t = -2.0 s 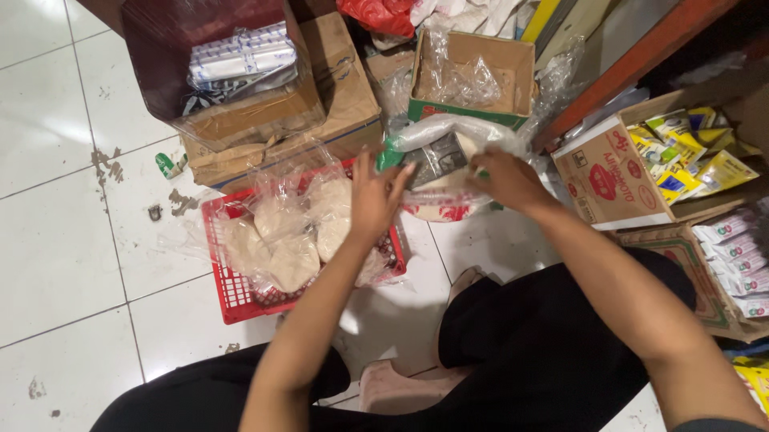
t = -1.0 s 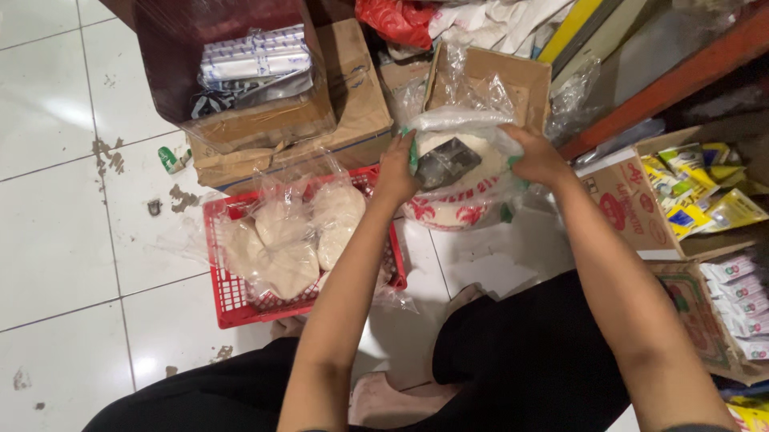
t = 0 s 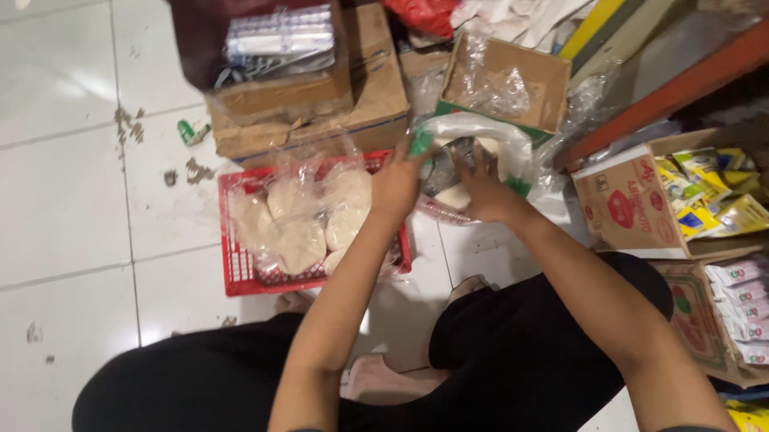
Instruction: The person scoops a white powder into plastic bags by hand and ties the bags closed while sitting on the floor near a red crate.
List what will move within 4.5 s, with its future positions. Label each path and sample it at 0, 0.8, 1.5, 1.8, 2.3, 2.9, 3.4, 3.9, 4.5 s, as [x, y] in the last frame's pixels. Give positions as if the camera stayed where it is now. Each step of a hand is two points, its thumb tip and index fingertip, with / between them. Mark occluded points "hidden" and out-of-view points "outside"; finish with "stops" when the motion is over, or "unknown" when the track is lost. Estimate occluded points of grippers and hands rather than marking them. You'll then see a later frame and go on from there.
stack of empty clear plastic bags: hidden hidden hidden hidden hidden hidden [220, 218] [291, 163] [296, 184]
left hand: [412, 177]/[429, 148] [211, 267]/[214, 250] [268, 263]/[275, 238] [278, 258]/[278, 233] [285, 257]/[281, 234] [275, 252]/[272, 254] [185, 240]/[185, 234] [274, 199]/[284, 197] [297, 193]/[303, 176]
right hand: [451, 214]/[456, 149] [277, 276]/[251, 234] [294, 236]/[293, 229] [280, 245]/[276, 236] [303, 238]/[301, 236] [298, 247]/[295, 236] [287, 247]/[282, 242] [327, 193]/[318, 168] [336, 186]/[333, 165]

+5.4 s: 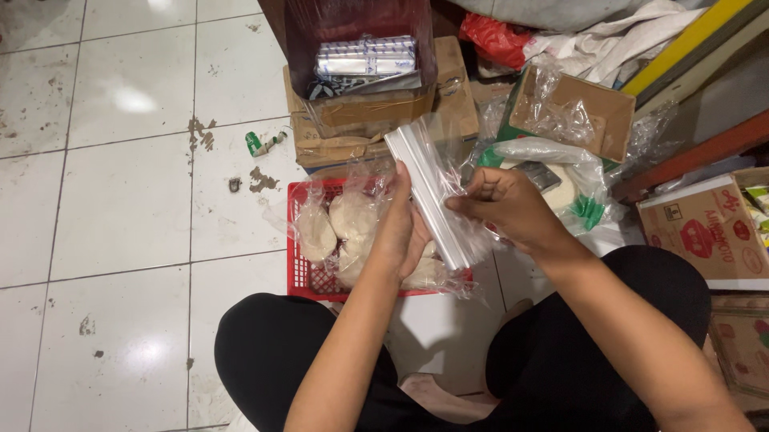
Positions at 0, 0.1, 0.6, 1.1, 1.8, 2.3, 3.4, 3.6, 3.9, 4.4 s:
stack of empty clear plastic bags: [435, 194] [434, 197] [429, 203] [432, 211] [434, 205] [404, 205] [417, 234] [410, 217] [425, 232] [430, 225]
single clear plastic bag: hidden hidden [473, 205] [479, 205] [522, 155] [529, 141] [528, 181] [523, 188] [523, 191] [500, 175]
left hand: [397, 169]/[436, 172] [412, 171]/[438, 172] [411, 179]/[438, 172] [453, 213]/[449, 191] [416, 211]/[417, 198] [394, 209]/[388, 193] [421, 227]/[410, 213] [420, 223]/[402, 211] [433, 194]/[417, 182] [418, 203]/[415, 191]
right hand: [455, 202]/[471, 203] [451, 202]/[473, 203] [477, 170]/[485, 177] [477, 172]/[466, 167] [534, 129]/[525, 130] [582, 99]/[573, 97] [552, 147]/[544, 133] [547, 160]/[538, 144] [546, 161]/[541, 148] [534, 152]/[530, 140]

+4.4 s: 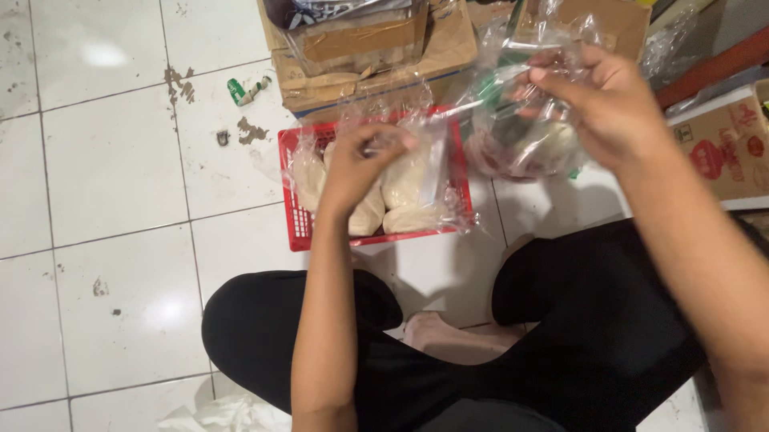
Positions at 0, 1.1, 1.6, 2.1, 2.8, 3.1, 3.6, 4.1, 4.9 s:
single clear plastic bag: [499, 108] [473, 55] [490, 148] [471, 152] [445, 142] stops
left hand: [409, 147]/[405, 134] [337, 99]/[320, 85] [404, 137]/[414, 128] [400, 124]/[403, 113] [415, 130]/[420, 128] [413, 126]/[415, 123] [414, 125]/[408, 131] [419, 131]/[421, 121] [421, 116]/[416, 117]
right hand: [538, 77]/[533, 63] outside/[599, 3] [493, 86]/[484, 9] [419, 132]/[413, 117] [444, 135]/[436, 129] [455, 125]/[447, 127] [452, 122]/[463, 139] [453, 126]/[443, 125] [446, 112]/[448, 122]

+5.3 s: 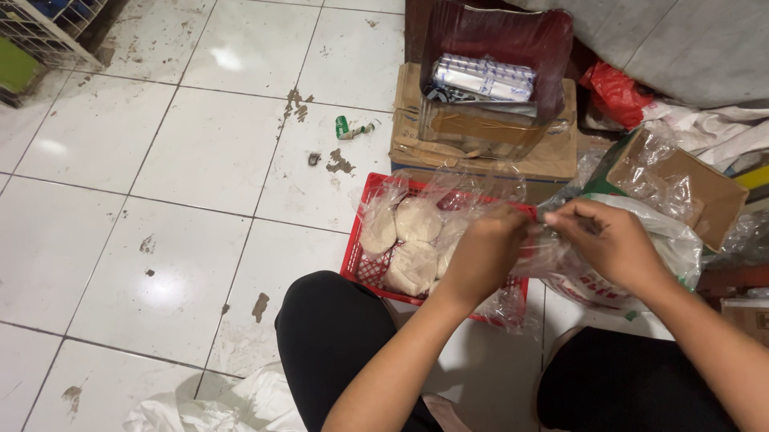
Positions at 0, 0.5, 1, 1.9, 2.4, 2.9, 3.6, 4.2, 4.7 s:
single clear plastic bag: [537, 250] [537, 253] [538, 255] [535, 255] [537, 254] [536, 251] [522, 248] [521, 240] [525, 232]
left hand: [529, 231]/[529, 227] [528, 237]/[531, 233] [528, 232]/[536, 232] [520, 234]/[528, 224] [533, 232]/[530, 222] [528, 215]/[515, 214] [524, 215]/[521, 203] [518, 206]/[519, 193] [515, 205]/[514, 190]
right hand: [551, 223]/[553, 228] [554, 242]/[547, 231] [556, 242]/[550, 232] [552, 251]/[546, 232] [555, 240]/[544, 229] [559, 229]/[553, 220] [549, 248]/[538, 260] [550, 263]/[545, 248] [561, 246]/[562, 208]

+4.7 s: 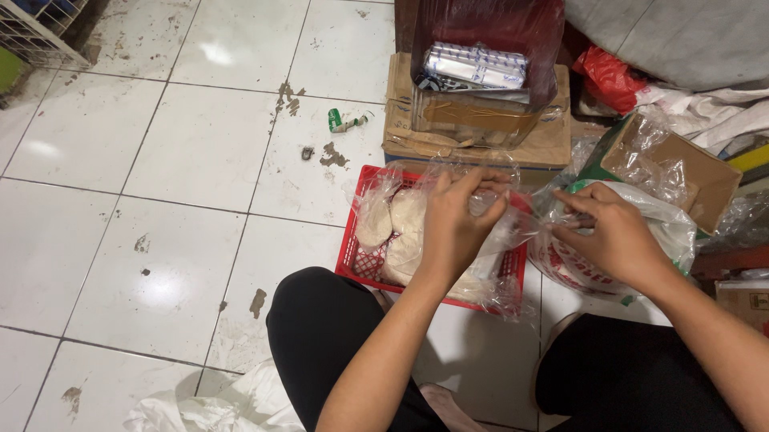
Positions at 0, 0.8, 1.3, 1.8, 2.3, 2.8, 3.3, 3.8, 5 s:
single clear plastic bag: [517, 222] [503, 225] [508, 225] [518, 218] [511, 212] [503, 212] [497, 213] [495, 213] [498, 208]
left hand: [504, 195]/[502, 180] [495, 184]/[489, 171] [503, 187]/[497, 173] [490, 204]/[501, 187] [469, 211]/[494, 181] [461, 199]/[472, 184] [455, 199]/[464, 184] [458, 205]/[466, 189] [456, 209]/[483, 183]
right hand: [554, 234]/[553, 195] [538, 246]/[531, 230] [541, 234]/[533, 217] [563, 210]/[557, 194] [550, 235]/[542, 183] [568, 237]/[537, 192] [555, 224]/[538, 194] [548, 236]/[527, 191] [583, 210]/[548, 177]

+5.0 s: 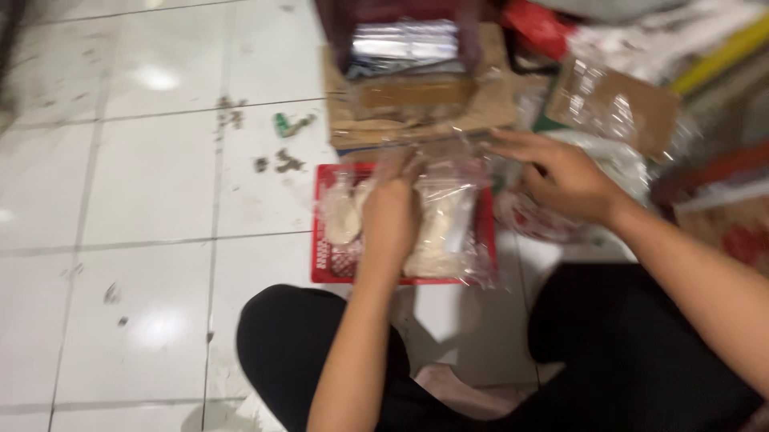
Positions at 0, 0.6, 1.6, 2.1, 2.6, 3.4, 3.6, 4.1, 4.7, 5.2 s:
metal scoop: hidden [550, 188] [638, 153] [603, 182] [566, 200] [543, 199] [540, 202] [548, 185] [544, 185] [551, 183]
single clear plastic bag: [447, 186] [460, 182] [457, 174] [457, 175] [451, 175] [458, 183] [463, 188] [460, 200] [467, 223] [470, 223]
left hand: [406, 195]/[427, 164] [457, 209]/[458, 163] [449, 203]/[446, 163] [446, 203]/[441, 164] [444, 201]/[440, 165] [451, 202]/[447, 158] [461, 207]/[454, 163] [451, 245]/[434, 204] [470, 251]/[445, 211] [470, 258]/[446, 210]
right hand: [528, 172]/[488, 146] [575, 175]/[570, 165] [600, 184]/[598, 175] [573, 196]/[580, 198] [561, 200]/[575, 201] [556, 200]/[569, 211] [552, 198]/[563, 210] [563, 183]/[572, 194] [552, 177]/[570, 178] [560, 175]/[582, 180]

